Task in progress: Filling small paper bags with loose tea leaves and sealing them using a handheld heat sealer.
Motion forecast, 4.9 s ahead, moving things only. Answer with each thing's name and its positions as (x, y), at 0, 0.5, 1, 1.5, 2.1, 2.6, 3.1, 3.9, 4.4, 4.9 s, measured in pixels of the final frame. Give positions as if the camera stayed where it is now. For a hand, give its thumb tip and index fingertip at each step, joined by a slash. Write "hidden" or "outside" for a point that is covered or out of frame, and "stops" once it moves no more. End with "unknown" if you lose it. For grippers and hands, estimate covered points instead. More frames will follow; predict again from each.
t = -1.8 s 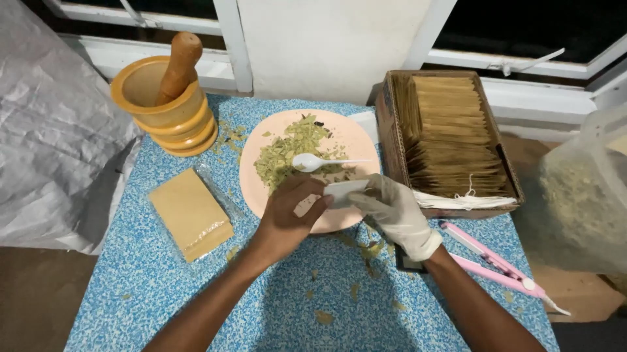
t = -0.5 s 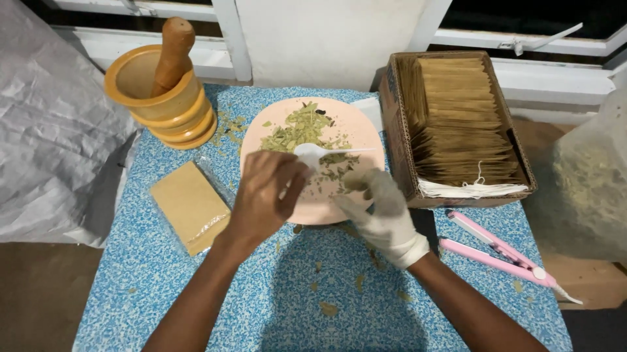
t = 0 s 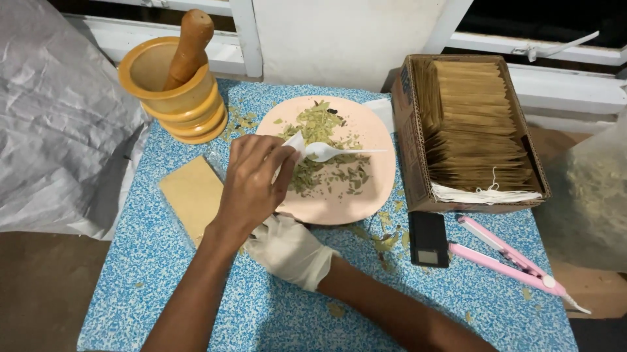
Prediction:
white filled tea bag: (292, 150) (292, 147) (292, 148) (293, 149) (302, 154) (326, 172) (345, 192) (358, 197) stops
small brown paper bag: hidden hidden hidden hidden (269, 258) (347, 228) (364, 231) (364, 238) stops
left hand: (293, 153)/(294, 154) (295, 152)/(295, 154) (294, 152)/(294, 155) (295, 154)/(294, 156) (306, 161)/(302, 164) (326, 179)/(327, 178) (350, 199)/(345, 199) (356, 208)/(354, 208) stops
right hand: (257, 232)/(264, 233) (247, 219)/(251, 228) (244, 224)/(246, 233) (251, 230)/(255, 242) (297, 258)/(285, 250) (374, 197)/(367, 197) (383, 203)/(378, 195) (373, 214)/(375, 210) stops

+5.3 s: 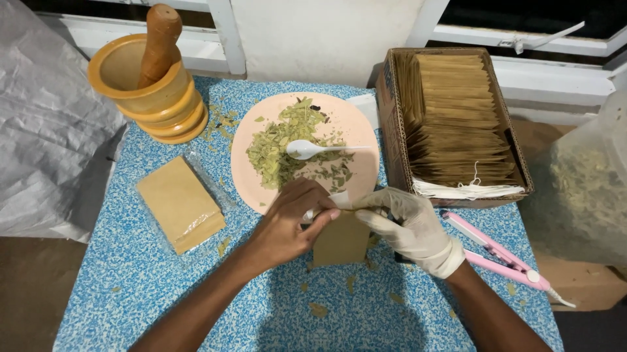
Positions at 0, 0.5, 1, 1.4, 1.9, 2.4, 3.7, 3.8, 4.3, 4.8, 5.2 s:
white filled tea bag: (336, 201) (327, 216) (308, 185) (317, 201) (310, 213) (312, 216) (276, 177) (276, 176) (278, 179) (275, 176) (271, 175)
small brown paper bag: (341, 238) (346, 246) (386, 199) (337, 181) (331, 187) (329, 182) (333, 173) (332, 172) (339, 176) (336, 181) (335, 183)
left hand: (335, 212)/(332, 212) (340, 221)/(337, 221) (316, 189)/(311, 187) (334, 201)/(320, 198) (336, 206)/(320, 203) (335, 202)/(326, 208) (296, 166)/(298, 172) (295, 164)/(298, 174) (297, 164)/(302, 179) (291, 163)/(298, 171) (289, 162)/(295, 173)
right hand: (355, 212)/(355, 207) (361, 213)/(356, 225) (413, 184)/(417, 207) (351, 202)/(356, 198) (341, 204)/(349, 207) (342, 208)/(343, 193) (379, 184)/(375, 170) (373, 178)/(372, 167) (373, 174)/(380, 168) (369, 177)/(376, 170) (370, 181)/(377, 176)

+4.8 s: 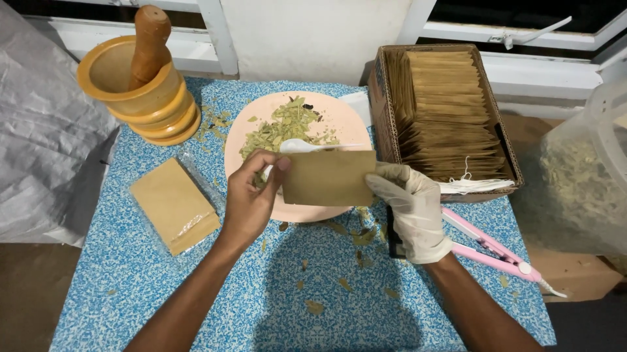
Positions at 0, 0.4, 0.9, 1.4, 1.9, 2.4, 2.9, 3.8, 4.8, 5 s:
small brown paper bag: (328, 178) (327, 180) (323, 179) (320, 179) (333, 166) (334, 166) (331, 165) (334, 169) (337, 175) (333, 176)
right hand: (361, 173)/(368, 166) (362, 177)/(369, 173) (363, 189)/(367, 173) (366, 194)/(366, 170) (372, 176)/(383, 165) (369, 183)/(373, 168) (382, 182)/(378, 165) (373, 192)/(369, 178) (378, 197)/(377, 185) (376, 196)/(374, 185)

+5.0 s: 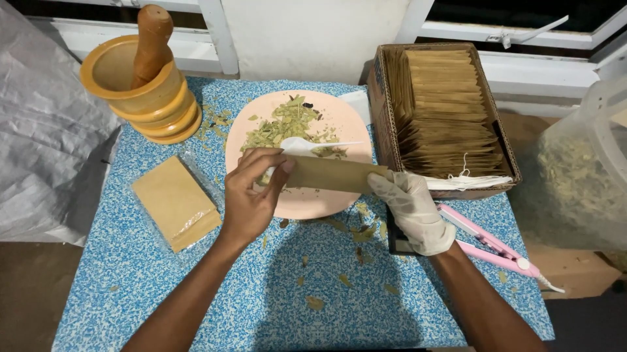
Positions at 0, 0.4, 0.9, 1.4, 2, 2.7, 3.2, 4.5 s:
white filled tea bag: (270, 172) (269, 170) (271, 172) (274, 173) (283, 155) (288, 130) (331, 167) (349, 153)
small brown paper bag: (335, 174) (332, 177) (340, 169) (343, 169) (341, 169) (323, 188) (308, 201) (296, 189)
left hand: (289, 164)/(295, 164) (286, 164)/(294, 162) (293, 167)/(295, 166) (296, 170)/(297, 171) (295, 171)/(296, 171) (305, 183)/(291, 142) (339, 239)/(323, 170) (334, 213)/(306, 157)
right hand: (377, 194)/(376, 183) (375, 195)/(372, 186) (377, 194)/(374, 189) (378, 193)/(376, 192) (388, 192)/(387, 191) (371, 183)/(350, 174) (344, 210)/(320, 196) (365, 159)/(368, 151)

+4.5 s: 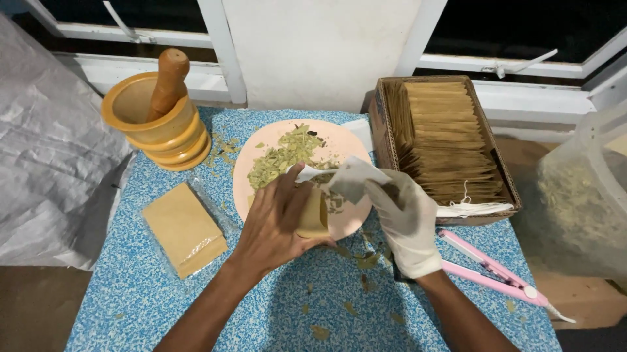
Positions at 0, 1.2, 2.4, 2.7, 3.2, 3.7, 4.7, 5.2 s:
white filled tea bag: (353, 179) (345, 198) (346, 201) (343, 201) (341, 206) (338, 205) (341, 245) hidden
small brown paper bag: (302, 213) (297, 206) (300, 209) (299, 208) (302, 215) (302, 216) (320, 241) (325, 249)
left hand: (339, 237)/(312, 183) (336, 234)/(300, 181) (338, 233)/(303, 178) (338, 237)/(301, 177) (340, 241)/(309, 188) (341, 246)/(310, 188) (341, 288)/(340, 214) (343, 294)/(346, 226)
right hand: (369, 184)/(371, 177) (343, 206)/(349, 201) (345, 217)/(351, 193) (339, 220)/(338, 198) (342, 221)/(347, 205) (346, 214)/(346, 205) (349, 254)/(338, 251) (374, 261)/(353, 206)

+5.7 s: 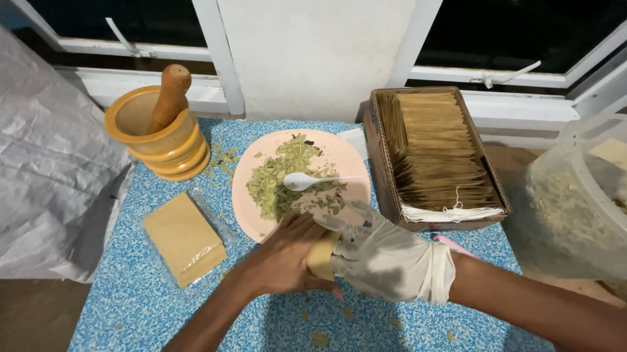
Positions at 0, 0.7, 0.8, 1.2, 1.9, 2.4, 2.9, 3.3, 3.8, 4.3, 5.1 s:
small brown paper bag: (320, 254) (319, 251) (317, 252) (315, 245) (316, 240) (318, 241) (316, 238) (316, 239) (321, 247) (320, 241) (300, 212)
left hand: (339, 300)/(344, 238) (345, 299)/(339, 220) (344, 301)/(338, 222) (343, 290)/(332, 228) (340, 284)/(331, 218) (341, 290)/(334, 220) (337, 287)/(327, 210) (338, 286)/(328, 212) (342, 289)/(334, 219) (341, 281)/(331, 215) (335, 255)/(288, 175)
right hand: (337, 272)/(313, 244) (378, 241)/(357, 228) (376, 245)/(354, 233) (372, 246)/(350, 237) (362, 243)/(326, 240) (364, 233)/(321, 238) (344, 235)/(329, 226) (339, 245)/(350, 242) (347, 263)/(355, 258) (363, 264)/(339, 255) (291, 213)/(293, 198)

